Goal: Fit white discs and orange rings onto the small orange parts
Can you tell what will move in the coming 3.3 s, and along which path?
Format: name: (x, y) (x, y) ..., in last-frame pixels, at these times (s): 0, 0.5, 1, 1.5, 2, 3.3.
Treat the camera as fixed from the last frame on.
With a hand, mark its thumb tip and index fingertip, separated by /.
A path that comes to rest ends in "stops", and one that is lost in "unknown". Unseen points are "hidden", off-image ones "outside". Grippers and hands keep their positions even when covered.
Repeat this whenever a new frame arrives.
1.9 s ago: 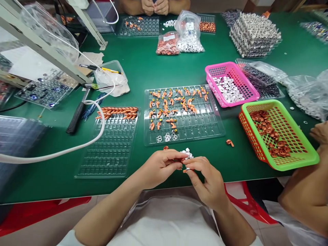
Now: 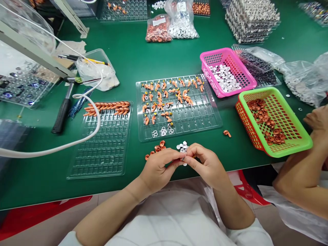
left hand: (180, 161)/(189, 158) (180, 162)/(190, 158) (181, 157)/(184, 152) (182, 161)/(181, 158) stops
right hand: (186, 157)/(188, 162) (184, 159)/(187, 163) (186, 159)/(184, 154) (186, 161)/(184, 156) stops

